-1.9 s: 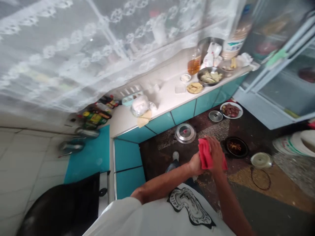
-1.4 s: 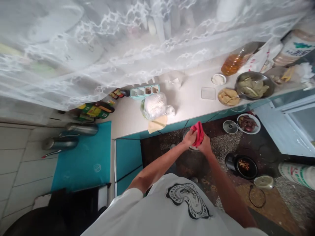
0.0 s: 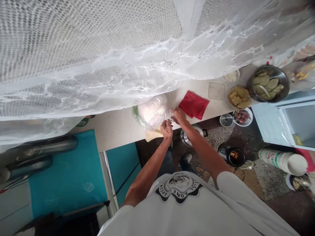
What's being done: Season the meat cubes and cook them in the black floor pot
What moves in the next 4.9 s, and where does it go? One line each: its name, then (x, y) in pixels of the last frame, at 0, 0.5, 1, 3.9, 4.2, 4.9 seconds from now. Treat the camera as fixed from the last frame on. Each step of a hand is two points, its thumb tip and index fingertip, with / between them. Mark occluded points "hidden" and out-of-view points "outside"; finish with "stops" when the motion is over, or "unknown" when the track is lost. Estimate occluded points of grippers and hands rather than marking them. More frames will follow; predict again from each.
small clear plastic spice bag: (170, 117) (169, 118) (169, 118) hidden (225, 153) (182, 123)

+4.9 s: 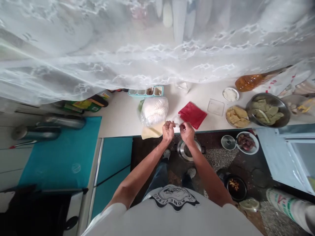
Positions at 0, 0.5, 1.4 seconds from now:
small clear plastic spice bag: (177, 126) (173, 120) (182, 117)
left hand: (173, 120)/(174, 127) (168, 120)/(170, 122) (177, 111)/(175, 116)
right hand: (181, 127)/(180, 127) (178, 126)/(178, 126) (188, 120)/(193, 124)

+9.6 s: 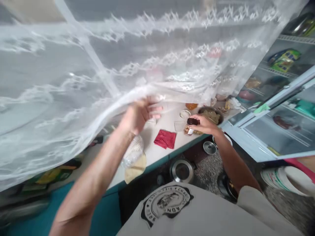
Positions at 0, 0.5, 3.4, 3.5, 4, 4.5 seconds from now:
white lace curtain: (138, 62) (154, 97) (142, 68) (145, 88) stops
small glass spice jar: (191, 127) (207, 154) hidden hidden hidden hidden
small glass spice jar: hidden hidden (188, 112) (191, 126) (211, 157) (215, 159)
dark round jar lid: hidden hidden (194, 103) (197, 119) (219, 153) (222, 155)
left hand: (152, 99)/(155, 99) (216, 161)/(206, 153) (184, 109)/(180, 99) (196, 133)/(188, 120) (220, 172)/(213, 161) (224, 173)/(217, 155)
right hand: (188, 125)/(188, 119) (206, 156)/(206, 146) (189, 112)/(190, 111) (190, 120)/(192, 120) (218, 161)/(207, 150) (218, 163)/(211, 151)

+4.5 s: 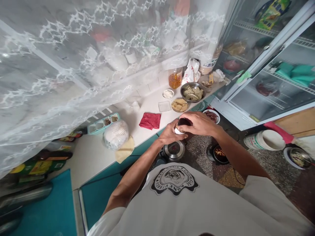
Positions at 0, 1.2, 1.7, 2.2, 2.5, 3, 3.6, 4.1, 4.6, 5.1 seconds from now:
small glass spice jar: (181, 127) (178, 135) (177, 128) (174, 136) (174, 137) (176, 130) (178, 130) (174, 128) (168, 130) (173, 120)
dark round jar lid: (185, 122) (184, 131) (181, 123) (180, 133) (181, 131) (183, 128) (188, 117) (180, 125) (176, 122) (173, 114)
left hand: (188, 137)/(185, 124) (179, 147)/(184, 141) (184, 137)/(183, 130) (175, 143)/(180, 139) (175, 136)/(181, 137) (184, 137)/(182, 129) (183, 139)/(183, 129) (180, 137)/(179, 131) (168, 128)/(178, 131) (183, 126)/(179, 118)
right hand: (181, 129)/(176, 120) (184, 137)/(173, 132) (177, 130)/(175, 120) (185, 136)/(168, 132) (182, 137)/(168, 129) (180, 134)/(172, 123) (187, 125)/(178, 114) (180, 131)/(168, 123) (176, 129)/(164, 119) (171, 113)/(164, 109)

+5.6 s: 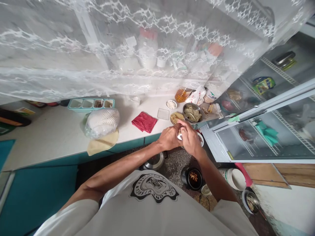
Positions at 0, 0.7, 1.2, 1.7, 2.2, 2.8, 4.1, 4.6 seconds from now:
white lace curtain: (128, 52) (128, 52) (128, 52) (128, 52) (128, 52) (128, 52) outside outside
small glass spice jar: (181, 134) (185, 119) (206, 98) (204, 107) (196, 108) (197, 108) (167, 16) hidden
dark round jar lid: (188, 122) (193, 112) (218, 91) (215, 101) (204, 104) (203, 103) (168, 6) hidden
left hand: (186, 143)/(183, 133) (191, 128)/(186, 117) (202, 108)/(201, 90) (197, 116)/(197, 101) (190, 120)/(189, 106) (168, 93)/(162, 94) outside outside
right hand: (183, 129)/(177, 119) (189, 118)/(183, 108) (208, 105)/(203, 83) (201, 107)/(198, 98) (192, 113)/(189, 104) (183, 107)/(187, 107) unknown

